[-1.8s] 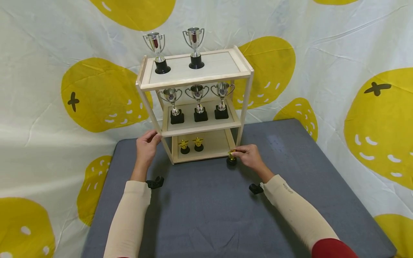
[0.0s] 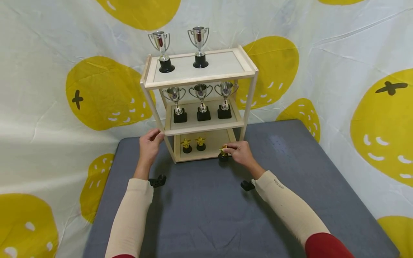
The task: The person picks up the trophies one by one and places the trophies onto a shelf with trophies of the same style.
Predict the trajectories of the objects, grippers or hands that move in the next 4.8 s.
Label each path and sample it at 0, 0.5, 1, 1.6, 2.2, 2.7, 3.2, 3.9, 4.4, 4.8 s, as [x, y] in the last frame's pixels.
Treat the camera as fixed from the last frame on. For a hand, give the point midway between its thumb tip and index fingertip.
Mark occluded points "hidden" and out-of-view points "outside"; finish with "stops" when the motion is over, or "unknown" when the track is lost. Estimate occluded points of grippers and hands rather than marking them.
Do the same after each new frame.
small gold star trophy with black base: [223, 154] [222, 153] [221, 153] [219, 151] [218, 150] [218, 148] [218, 147] stops
right hand: [226, 148] [225, 147] [224, 146] [222, 145] [221, 143] [220, 142] [220, 142] stops

